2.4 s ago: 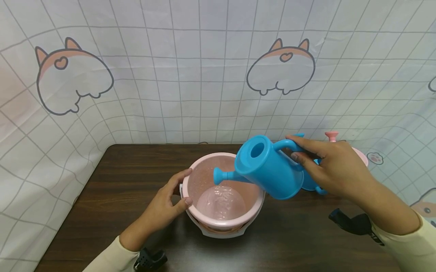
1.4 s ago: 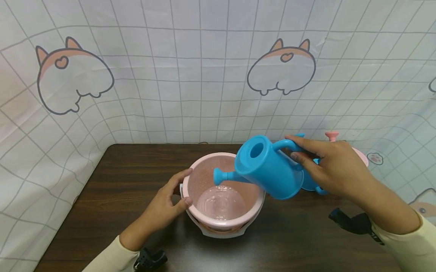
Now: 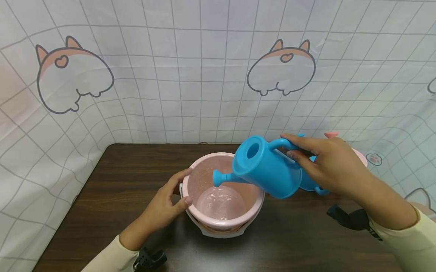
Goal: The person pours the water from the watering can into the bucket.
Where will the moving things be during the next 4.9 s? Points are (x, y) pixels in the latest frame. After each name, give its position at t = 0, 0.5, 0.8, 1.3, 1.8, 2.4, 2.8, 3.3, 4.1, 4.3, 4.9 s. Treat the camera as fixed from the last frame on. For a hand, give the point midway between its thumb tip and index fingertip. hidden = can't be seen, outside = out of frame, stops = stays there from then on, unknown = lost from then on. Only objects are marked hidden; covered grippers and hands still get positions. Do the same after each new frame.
right hand: (283, 146) (282, 145) (280, 145) (279, 146) (280, 146) (281, 147) (281, 147) (279, 147) (274, 145) (272, 144) (265, 142)

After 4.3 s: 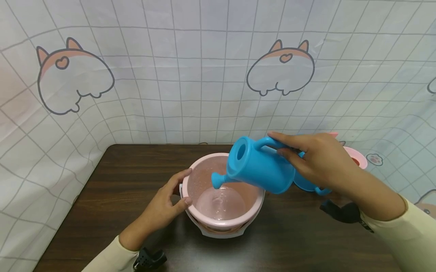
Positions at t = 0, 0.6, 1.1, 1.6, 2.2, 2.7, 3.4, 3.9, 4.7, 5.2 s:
blue plastic watering can: (260, 165) (258, 165) (256, 165) (254, 165) (252, 165) (253, 166) (261, 165) (268, 165) (275, 167) (280, 168)
right hand: (272, 144) (265, 142) (257, 142) (251, 142) (247, 143) (249, 143) (265, 142) (279, 143) (301, 152) (309, 165)

